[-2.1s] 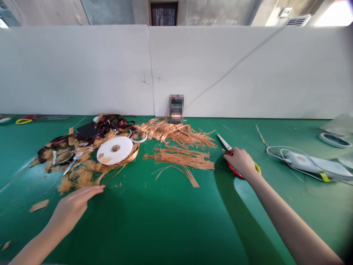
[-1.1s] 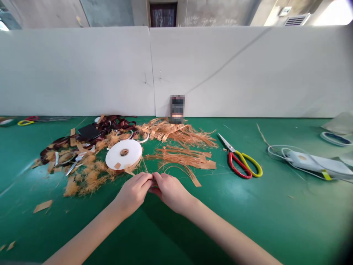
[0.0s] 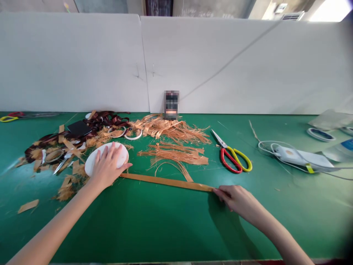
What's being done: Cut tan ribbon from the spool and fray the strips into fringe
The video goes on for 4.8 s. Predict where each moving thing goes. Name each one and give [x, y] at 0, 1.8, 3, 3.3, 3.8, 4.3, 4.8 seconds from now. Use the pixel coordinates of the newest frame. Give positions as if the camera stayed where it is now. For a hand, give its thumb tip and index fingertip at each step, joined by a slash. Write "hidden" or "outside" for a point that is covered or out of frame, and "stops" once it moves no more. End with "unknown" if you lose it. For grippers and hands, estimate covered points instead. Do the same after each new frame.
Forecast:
red and yellow handled scissors: [229, 153] [201, 229] [175, 221] [207, 200] [223, 148] [227, 147] [237, 146]
tan ribbon strip: [181, 184] [190, 179] [186, 171] [186, 171] [193, 171] [198, 188] [201, 204]
left hand: [129, 162]/[121, 146] [148, 197]/[152, 181] [139, 191]/[141, 176] [129, 176]/[130, 170] [177, 169]/[178, 166] [176, 175]/[179, 180] [180, 195]/[186, 196]
right hand: [216, 189]/[225, 203] [199, 197]/[200, 255] [165, 201]/[176, 231] [196, 195]/[206, 215] [220, 150]/[223, 148] unknown

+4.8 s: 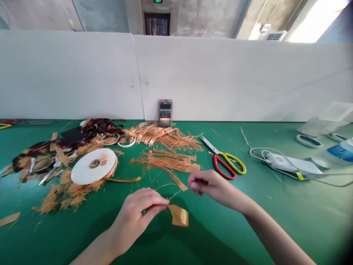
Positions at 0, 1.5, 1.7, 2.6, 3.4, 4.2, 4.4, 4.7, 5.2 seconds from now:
tan ribbon strip: [178, 214] [235, 151] [232, 152] [205, 186] hidden [214, 172] [202, 177] stops
frayed tan ribbon strip: [175, 177] [175, 177] [175, 177] [175, 177] [184, 169] [191, 171] [179, 169] stops
left hand: [165, 205]/[170, 206] [84, 95]/[88, 104] [109, 114]/[104, 123] [152, 202]/[158, 190] [193, 187]/[191, 176] [193, 174]/[191, 163] [164, 156]/[164, 155] [157, 149]/[156, 144] [139, 148]/[135, 150]
right hand: [191, 183]/[193, 192] [224, 149]/[219, 146] [227, 151]/[220, 149] [197, 182]/[204, 193] unknown

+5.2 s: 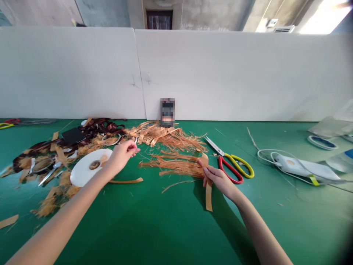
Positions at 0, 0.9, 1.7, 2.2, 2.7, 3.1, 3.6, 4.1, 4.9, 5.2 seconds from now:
tan ribbon strip: [208, 183] [199, 157] [183, 165] [175, 164] [170, 160] [168, 167] [169, 168] [159, 169] [161, 171] [163, 170]
left hand: [140, 149]/[136, 152] [177, 162]/[176, 153] [172, 150]/[174, 149] [176, 147]/[174, 150] [178, 147]/[174, 147] [180, 154]/[174, 155] [183, 150]/[180, 149] [181, 151]/[180, 153] stops
right hand: [199, 171]/[197, 169] [201, 149]/[193, 158] [177, 149]/[182, 159] [175, 146]/[180, 158] [178, 143]/[181, 156] [178, 142]/[179, 151] [179, 145]/[181, 141] [181, 143]/[185, 137] [183, 141]/[187, 134] [181, 144]/[187, 136]

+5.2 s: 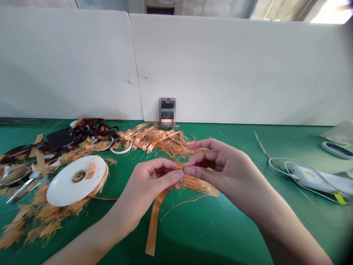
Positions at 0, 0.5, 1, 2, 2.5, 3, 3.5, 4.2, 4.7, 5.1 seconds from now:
tan ribbon strip: [158, 202] [170, 203] [175, 199] [165, 197] [160, 205] [158, 209] [157, 208] [163, 200] [163, 205] [163, 200]
left hand: [187, 170]/[184, 174] [188, 169]/[186, 177] [187, 163]/[185, 166] [184, 166]/[179, 173] [190, 180]/[183, 185] [186, 180]/[181, 185] [183, 176]/[178, 182] [182, 170]/[178, 176] [189, 174]/[184, 180] [185, 166]/[181, 169]
right hand: [185, 163]/[192, 150] [192, 152]/[199, 140] [183, 166]/[190, 151] [188, 162]/[193, 148] [188, 170]/[197, 154] [188, 173]/[189, 154] [196, 156]/[203, 142] [192, 159]/[197, 145] [191, 159]/[196, 145] [188, 168]/[193, 150]

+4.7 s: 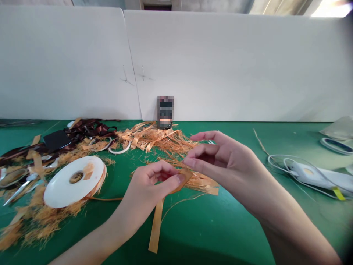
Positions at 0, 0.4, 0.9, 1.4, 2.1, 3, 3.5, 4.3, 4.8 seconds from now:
tan ribbon strip: [159, 205] [159, 200] [170, 194] [183, 196] [185, 194] [188, 199] [188, 197] [181, 200] [186, 211]
left hand: [185, 173]/[181, 179] [181, 165]/[178, 168] [182, 155]/[179, 162] [171, 151]/[170, 162] [183, 159]/[180, 170] [185, 159]/[184, 172] [181, 153]/[179, 161] [187, 160]/[182, 166] [173, 148]/[176, 151]
right hand: [187, 157]/[192, 144] [184, 167]/[190, 149] [181, 169]/[186, 150] [182, 173]/[182, 154] [178, 172]/[190, 176] [181, 183]/[202, 180] [182, 175]/[202, 174] [179, 165]/[191, 171] [186, 167]/[196, 171]

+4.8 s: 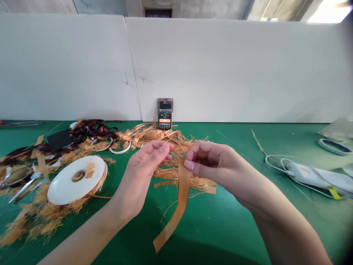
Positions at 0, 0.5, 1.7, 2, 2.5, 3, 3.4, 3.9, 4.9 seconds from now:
tan ribbon strip: [181, 202] [178, 198] [163, 199] [163, 199] [164, 199] [167, 197] [166, 199] [160, 198] [157, 195]
left hand: [170, 146]/[173, 148] [168, 144]/[166, 154] [185, 173]/[178, 180] [184, 172]/[179, 178] [183, 172]/[177, 178] [185, 172]/[182, 177] [191, 174]/[185, 180] [187, 176]/[182, 183] [183, 167]/[179, 174]
right hand: [182, 164]/[191, 167] [181, 171]/[192, 170] [188, 155]/[187, 159] [184, 164]/[186, 151] [186, 165]/[188, 149] [184, 161]/[186, 148] [189, 152]/[195, 144] [206, 139]/[222, 135] [186, 163]/[190, 146]

